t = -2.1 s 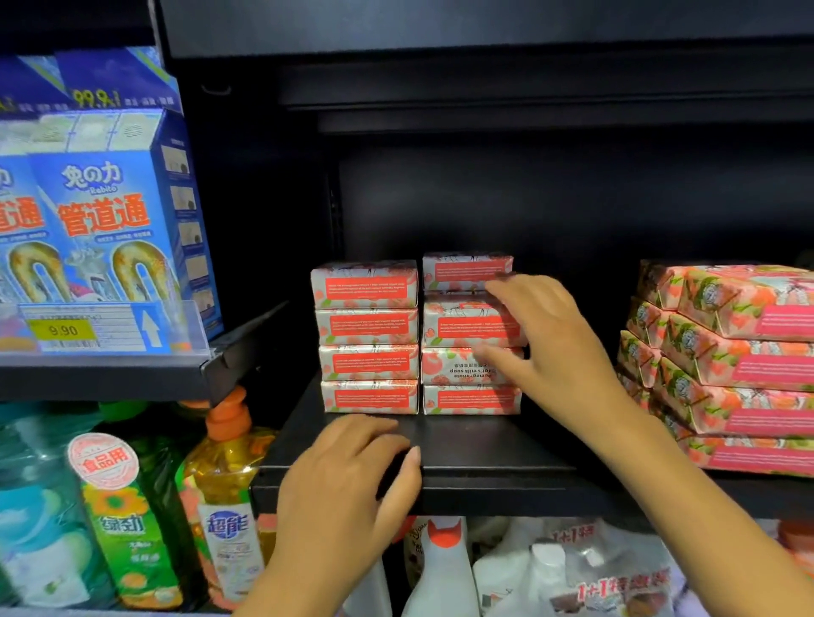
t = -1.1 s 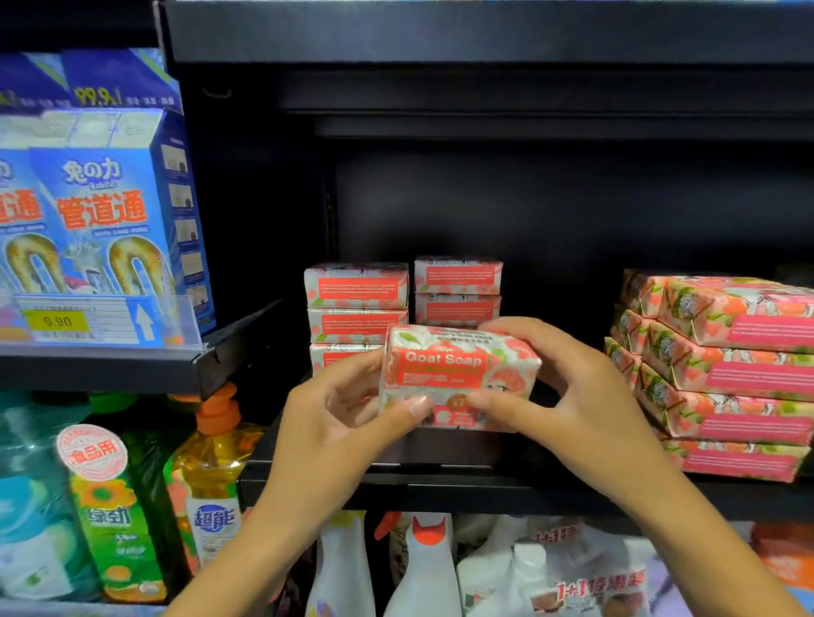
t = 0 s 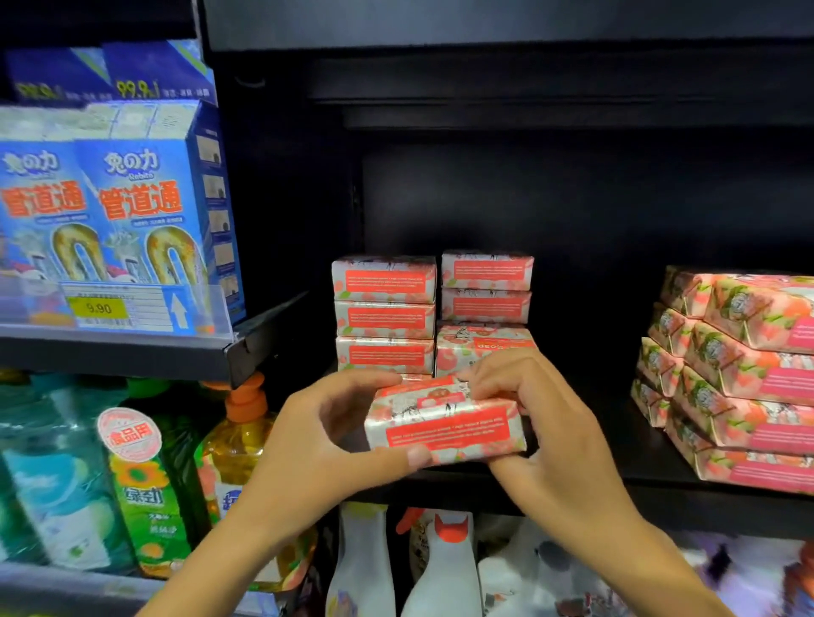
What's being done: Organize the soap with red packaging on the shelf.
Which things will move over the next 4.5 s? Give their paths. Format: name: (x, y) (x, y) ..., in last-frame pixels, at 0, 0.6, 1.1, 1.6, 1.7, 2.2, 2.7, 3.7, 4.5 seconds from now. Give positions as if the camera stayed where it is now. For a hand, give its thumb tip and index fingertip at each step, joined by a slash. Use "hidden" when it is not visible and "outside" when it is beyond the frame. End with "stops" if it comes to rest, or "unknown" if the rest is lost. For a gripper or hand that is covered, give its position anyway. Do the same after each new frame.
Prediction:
red and white soap bar: (445, 421) (380, 421) (386, 409) (391, 392) (385, 390) stops
red and white soap bar: (483, 346) (483, 346) (483, 346) (483, 346) (483, 346) (482, 363) (455, 358) (464, 366) (372, 361)
left hand: (441, 475)/(413, 380) (389, 460)/(384, 406) (372, 439)/(374, 403) (378, 424)/(380, 384) (384, 417)/(377, 385) (413, 402)/(412, 417) (448, 380)/(446, 357) (466, 420)/(457, 346) (390, 392)/(373, 338)
right hand: (455, 436)/(466, 389) (466, 501)/(455, 459) (466, 498)/(452, 454) (489, 389)/(494, 337) (494, 383)/(495, 310) (505, 389)/(504, 345) (468, 412)/(492, 288) (490, 407)/(479, 326) (459, 491)/(459, 429)

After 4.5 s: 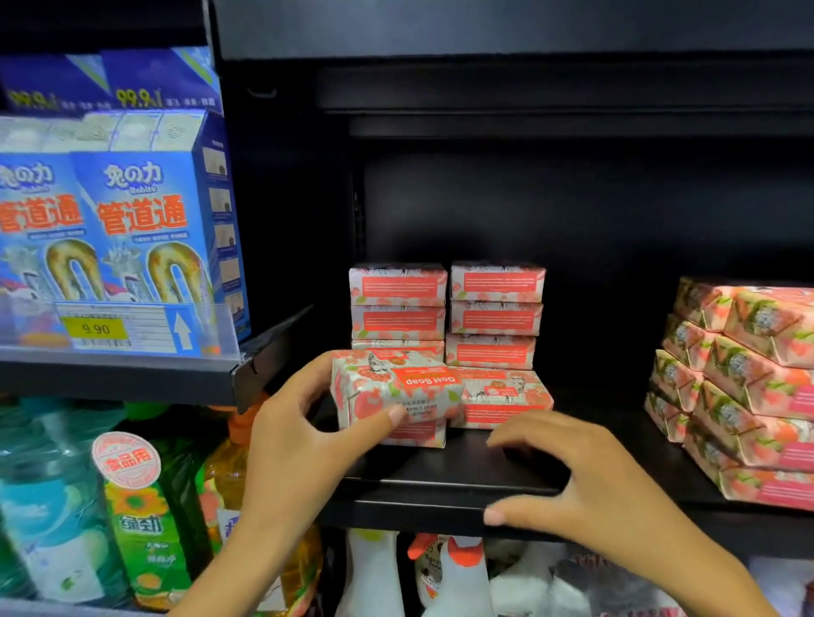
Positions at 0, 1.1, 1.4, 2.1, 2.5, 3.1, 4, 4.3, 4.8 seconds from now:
red and white soap bar: (397, 388) (396, 368) stops
red and white soap bar: (501, 397) (493, 401) (515, 422) (511, 412) (506, 405) (491, 386) (408, 351) stops
left hand: (408, 414)/(387, 357) (453, 465)/(447, 471) (451, 470)/(447, 479) (491, 438)/(468, 381) (475, 406)/(465, 378) (470, 442)/(443, 366) (413, 354)/(381, 315) (410, 355)/(373, 321) (393, 350)/(375, 307)
right hand: (484, 520)/(478, 450) (490, 432)/(482, 374) (495, 454)/(489, 376) (521, 443)/(515, 333) (536, 419)/(535, 383) (496, 429)/(508, 335) (499, 509)/(476, 469) (497, 501)/(479, 471) (491, 496)/(480, 477)

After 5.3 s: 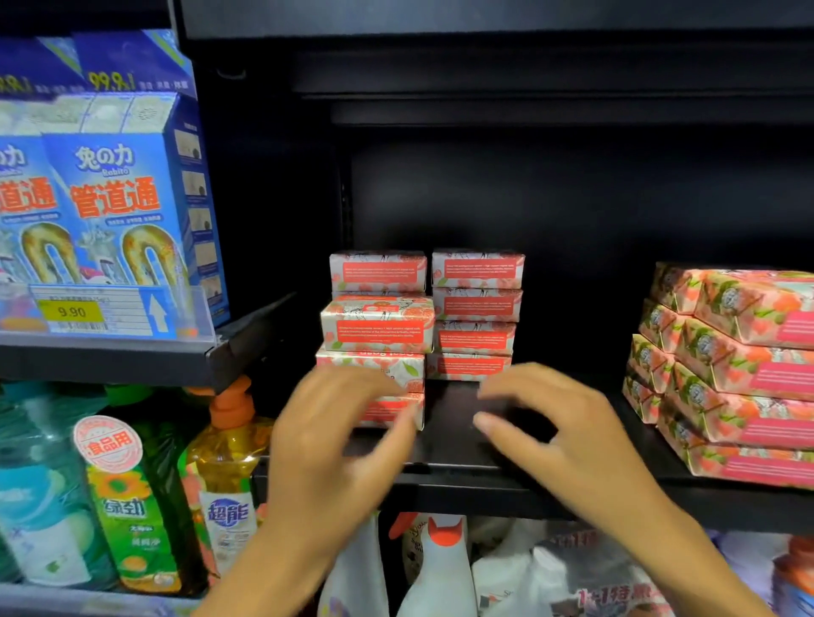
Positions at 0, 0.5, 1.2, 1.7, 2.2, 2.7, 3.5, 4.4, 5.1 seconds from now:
red and white soap bar: (478, 270) (472, 270) (478, 370) (470, 387) (468, 404) (465, 402) (397, 286) (380, 286) (380, 286)
left hand: (411, 400)/(403, 389) (451, 452)/(441, 458) (436, 344)/(444, 392) (455, 423)/(446, 367) (440, 437)/(438, 380) (459, 451)/(427, 346) (397, 327)/(338, 248) (378, 353)/(360, 325) (450, 447)/(436, 458)
right hand: (477, 422)/(468, 399) (487, 308)/(493, 282) (502, 388)/(510, 347) (478, 415)/(487, 321) (492, 415)/(493, 374) (470, 423)/(490, 366) (468, 528)/(447, 448) (479, 443)/(471, 397) (506, 349)/(503, 298)

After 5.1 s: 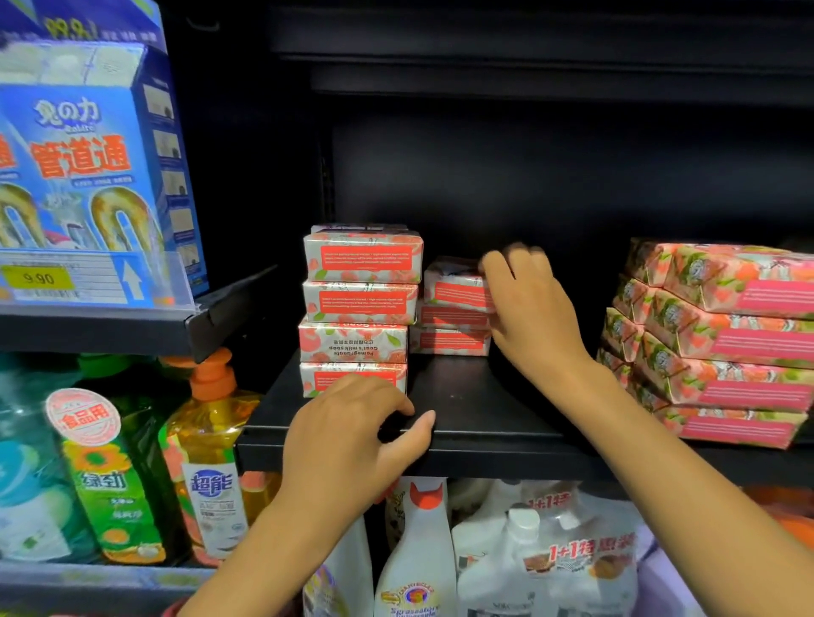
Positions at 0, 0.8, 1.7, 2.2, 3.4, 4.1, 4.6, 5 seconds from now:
red and white soap bar: (460, 286) (453, 355) (435, 354) (402, 382) (349, 398) (346, 413) stops
red and white soap bar: (454, 317) (454, 317) (454, 317) (454, 317) (454, 317) (453, 315) (475, 335) (458, 373)
left hand: (432, 413)/(418, 426) (442, 375)/(438, 345) (443, 391)/(410, 306) (412, 441)/(389, 347) (350, 417)/(328, 374) (449, 450)/(446, 443) (391, 340)/(427, 356) (445, 390)/(413, 329)
right hand: (487, 322)/(485, 272) (478, 409)/(502, 297) (455, 388)/(472, 276) (418, 400)/(441, 359) (430, 463)/(427, 425) (476, 337)/(471, 286) (508, 355)/(520, 310) (474, 430)/(505, 296)

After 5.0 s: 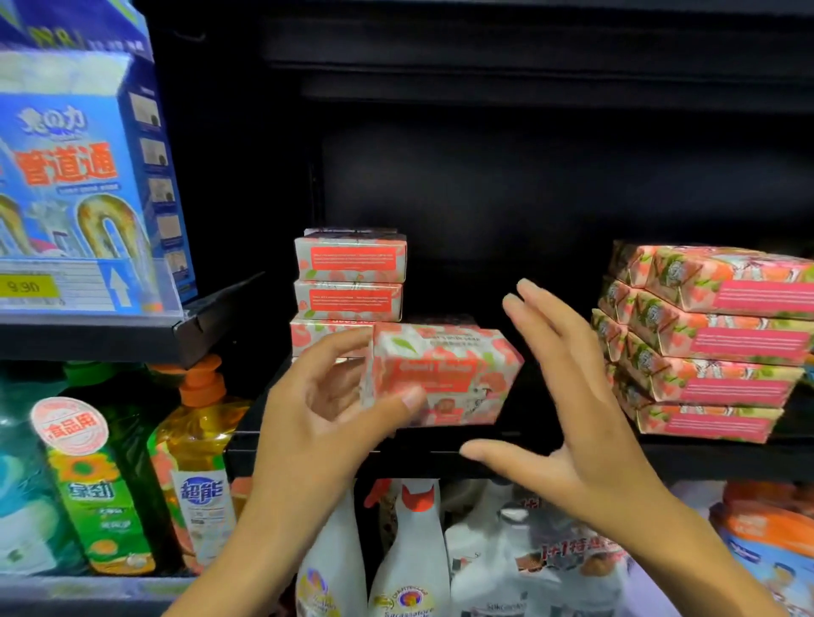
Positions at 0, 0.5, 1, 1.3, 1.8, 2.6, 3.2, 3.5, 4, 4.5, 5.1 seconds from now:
red and white soap bar: (443, 374) (467, 390) (454, 394) (470, 388) (432, 388) (342, 357) stops
red and white soap bar: (443, 322) (443, 322) (443, 322) (443, 322) (443, 322) (443, 322) (443, 322) (449, 340) (483, 375) (532, 397) (514, 397)
left hand: (432, 392)/(401, 332) (447, 420)/(398, 319) (441, 398)/(422, 356) (467, 430)/(450, 349) (430, 469)/(387, 344) (327, 385)/(311, 320) (457, 460)/(449, 439) (458, 461)/(458, 446) (463, 464)/(463, 449) (464, 388)/(464, 384) (488, 450)/(461, 359)
right hand: (461, 430)/(490, 299) (501, 399)/(494, 357) (473, 413)/(486, 329) (483, 417)/(485, 313) (458, 402)/(472, 339) (451, 462)/(444, 431) (437, 373)/(442, 315) (450, 371)/(449, 319) (464, 402)/(481, 359) (498, 437)/(504, 330) (518, 425)/(513, 363)

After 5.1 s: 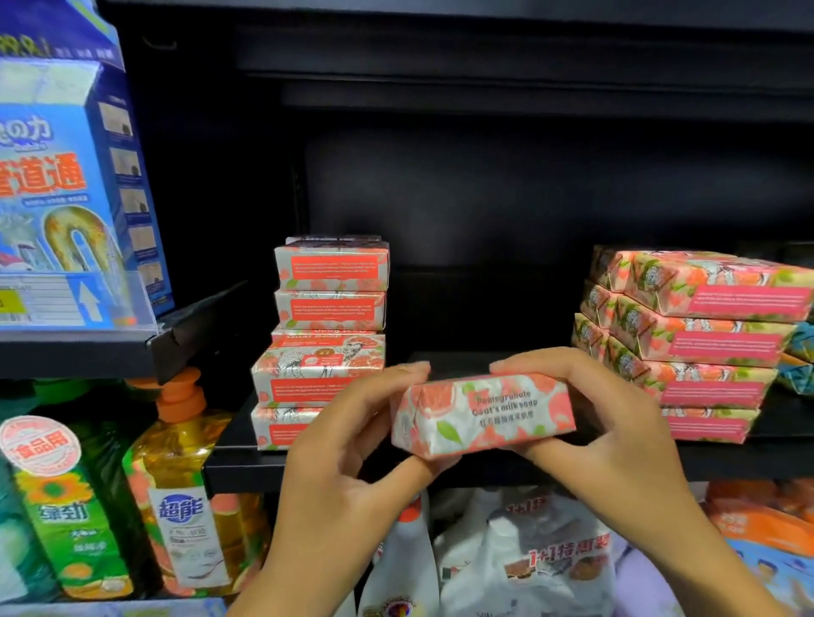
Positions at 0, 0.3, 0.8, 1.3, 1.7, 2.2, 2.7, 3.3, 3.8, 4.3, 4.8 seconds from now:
red and white soap bar: (285, 427) (285, 427) (285, 427) (285, 427) (285, 427) (285, 427) (285, 427) (285, 427) (285, 427) (327, 414) (328, 420)
red and white soap bar: (318, 370) (318, 370) (318, 370) (318, 370) (318, 370) (318, 370) (318, 370) (318, 370) (315, 380) (441, 361) (465, 338)
red and white soap bar: (483, 413) (489, 413) (499, 424) (512, 419) (507, 400) (444, 375) (431, 368) (396, 376) stops
left hand: (470, 461)/(441, 369) (485, 495)/(443, 369) (466, 473)/(465, 370) (495, 487)/(445, 365) (458, 450)/(434, 367) (421, 470)/(420, 456) (420, 469)/(421, 457) (388, 478)/(378, 461) (297, 472)/(279, 460) (357, 438)/(331, 352) (380, 469)/(331, 369)
right hand: (500, 434)/(495, 371) (504, 421)/(509, 367) (509, 451)/(497, 368) (505, 437)/(512, 371) (497, 443)/(495, 347) (455, 384)/(453, 346) (447, 373)/(443, 346) (434, 342)/(432, 317) (296, 402)/(314, 327) (409, 400)/(439, 322) (448, 359)/(460, 303)

